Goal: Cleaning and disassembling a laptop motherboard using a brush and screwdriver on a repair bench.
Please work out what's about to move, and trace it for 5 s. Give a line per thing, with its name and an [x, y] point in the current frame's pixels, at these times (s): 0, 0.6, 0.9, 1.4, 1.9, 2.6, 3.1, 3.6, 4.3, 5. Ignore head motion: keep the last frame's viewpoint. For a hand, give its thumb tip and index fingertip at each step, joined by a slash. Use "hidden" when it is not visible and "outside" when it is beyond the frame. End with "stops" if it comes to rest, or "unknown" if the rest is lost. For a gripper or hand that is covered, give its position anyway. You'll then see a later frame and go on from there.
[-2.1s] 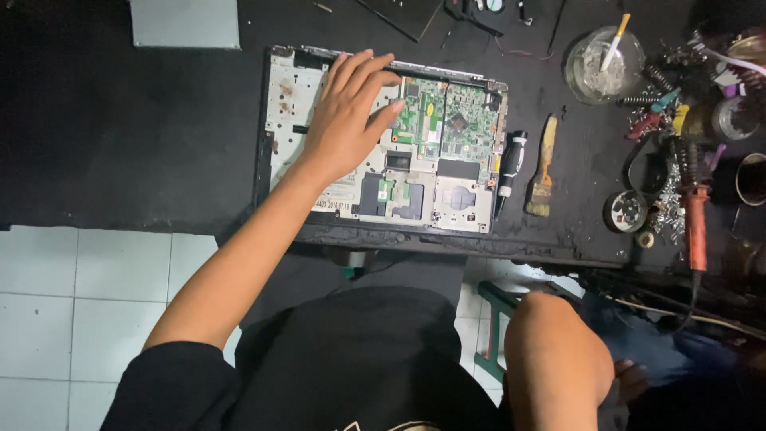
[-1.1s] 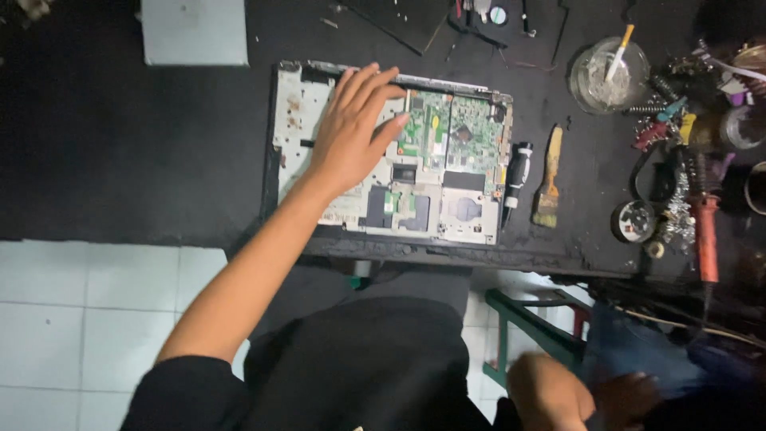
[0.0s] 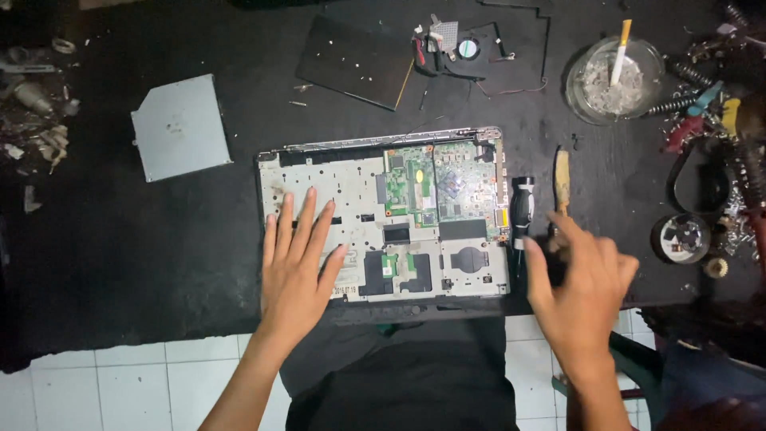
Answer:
black and silver screwdriver: [522, 221] [554, 220] [577, 267] [550, 241] [521, 223] [518, 229] stops
wooden-handled paintbrush: [561, 198] [561, 198] [561, 198] [561, 198] [561, 198] [561, 198] [561, 198] [561, 198] [561, 198] [455, 128]
small silver finned heatsink: [444, 35] [444, 35] [444, 35] [444, 35] [444, 35] [444, 35] [438, 20] [463, 169] [387, 301] [366, 160]
left hand: [346, 250]/[333, 202] [346, 244]/[336, 201] [346, 246]/[335, 204] [345, 247]/[335, 205] [343, 245]/[333, 209] [334, 255]/[327, 215] [335, 255]/[329, 215] [318, 255]/[318, 227] [370, 285]/[398, 266] [351, 134]/[387, 126]
right hand: [529, 243]/[551, 219] [555, 231]/[579, 200] [579, 277]/[620, 221] [542, 254]/[607, 206] [520, 242]/[548, 205] [434, 44]/[435, 39] [437, 21]/[457, 20] [470, 158]/[487, 147] [559, 216]/[594, 224] [471, 129]/[446, 139]

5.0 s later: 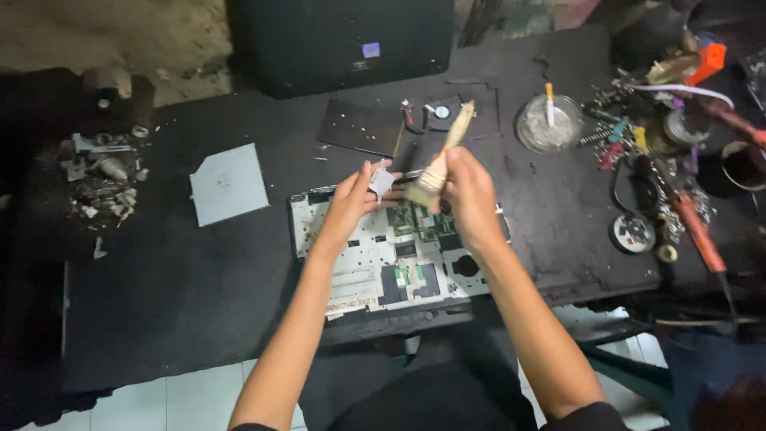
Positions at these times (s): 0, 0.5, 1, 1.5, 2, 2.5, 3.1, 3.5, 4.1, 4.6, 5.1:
wooden-handled paintbrush: [443, 158] [409, 183] [404, 179] [403, 197] [415, 179] [421, 179] [417, 182] [409, 198] [404, 206] [411, 194] [406, 209]
small silver finned heatsink: [382, 181] [375, 182] [370, 189] [370, 188] [373, 185] [362, 186] [372, 195] [366, 199] stops
left hand: [372, 159]/[394, 159] [351, 161]/[384, 163] [338, 161]/[389, 164] [339, 166]/[392, 174] [356, 167]/[382, 174] [386, 173]/[373, 183] [359, 172]/[383, 182] [330, 171]/[391, 169] [317, 167]/[392, 172] [317, 171]/[396, 166] [322, 171]/[399, 163]
right hand: [454, 153]/[437, 163] [389, 184]/[391, 179] [382, 187]/[386, 183] [378, 199]/[380, 195] [392, 182]/[393, 176] [398, 181]/[402, 175] [393, 186]/[394, 181] [389, 198]/[391, 193] [378, 206]/[381, 201] [386, 195]/[388, 190] [379, 205]/[380, 198]

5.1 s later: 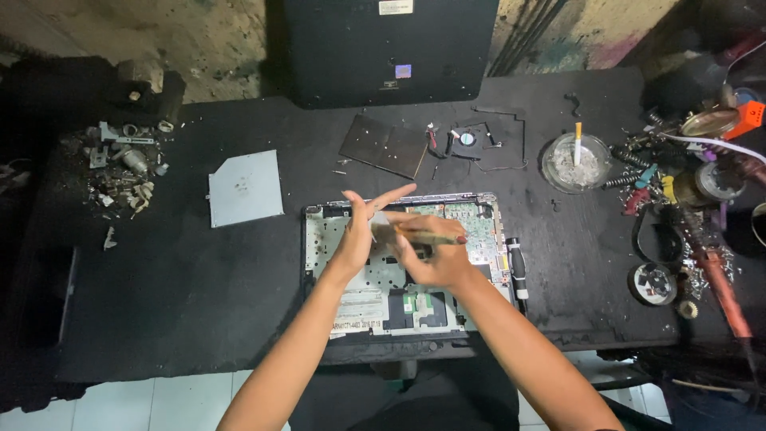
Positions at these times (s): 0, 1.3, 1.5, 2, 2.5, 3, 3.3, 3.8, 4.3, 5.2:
wooden-handled paintbrush: [421, 236] [422, 237] [420, 241] [427, 235] [420, 243] [431, 238] [443, 231] stops
small silver finned heatsink: [379, 224] [381, 224] [376, 225] [378, 225] [374, 218] [393, 220] [387, 213] [379, 192] stops
left hand: [342, 191]/[420, 189] [346, 193]/[423, 191] [345, 188]/[413, 187] [346, 193]/[416, 196] [339, 186]/[396, 214] [361, 211]/[410, 186] [383, 192]/[399, 171] [387, 192]/[383, 184] [386, 191]/[383, 176] [374, 187]/[375, 183]
right hand: [395, 230]/[396, 222] [402, 233]/[403, 225] [402, 234]/[403, 228] [404, 230]/[406, 223] [400, 237]/[401, 236] [408, 227]/[407, 226] [418, 219]/[418, 220] [421, 213]/[422, 209] [423, 212]/[425, 207] [416, 216]/[417, 215]

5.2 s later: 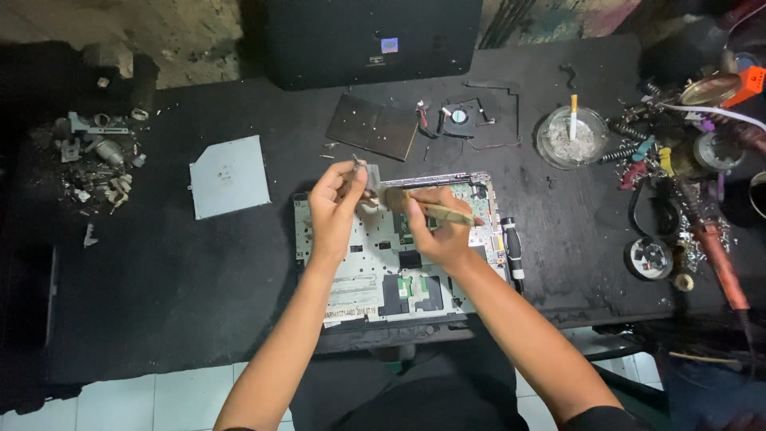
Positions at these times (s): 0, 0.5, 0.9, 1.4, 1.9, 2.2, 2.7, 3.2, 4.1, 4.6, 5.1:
wooden-handled paintbrush: [431, 210] [434, 202] [431, 202] [431, 214] [433, 193] [437, 196] [443, 207] [433, 208] [440, 197] stops
left hand: [362, 170]/[363, 166] [366, 172]/[362, 177] [364, 171]/[354, 179] [361, 169]/[354, 175] [386, 185]/[382, 171] [382, 180]/[381, 165] [374, 178]/[374, 169] [375, 179]/[368, 166] [376, 184]/[375, 157] stops
right hand: [408, 199]/[408, 198] [414, 195]/[417, 190] [413, 193]/[418, 187] [408, 201]/[408, 201] [417, 183]/[425, 176] [420, 184]/[425, 178] [422, 193]/[425, 193] [416, 193]/[418, 189] [424, 183]/[430, 180] stops

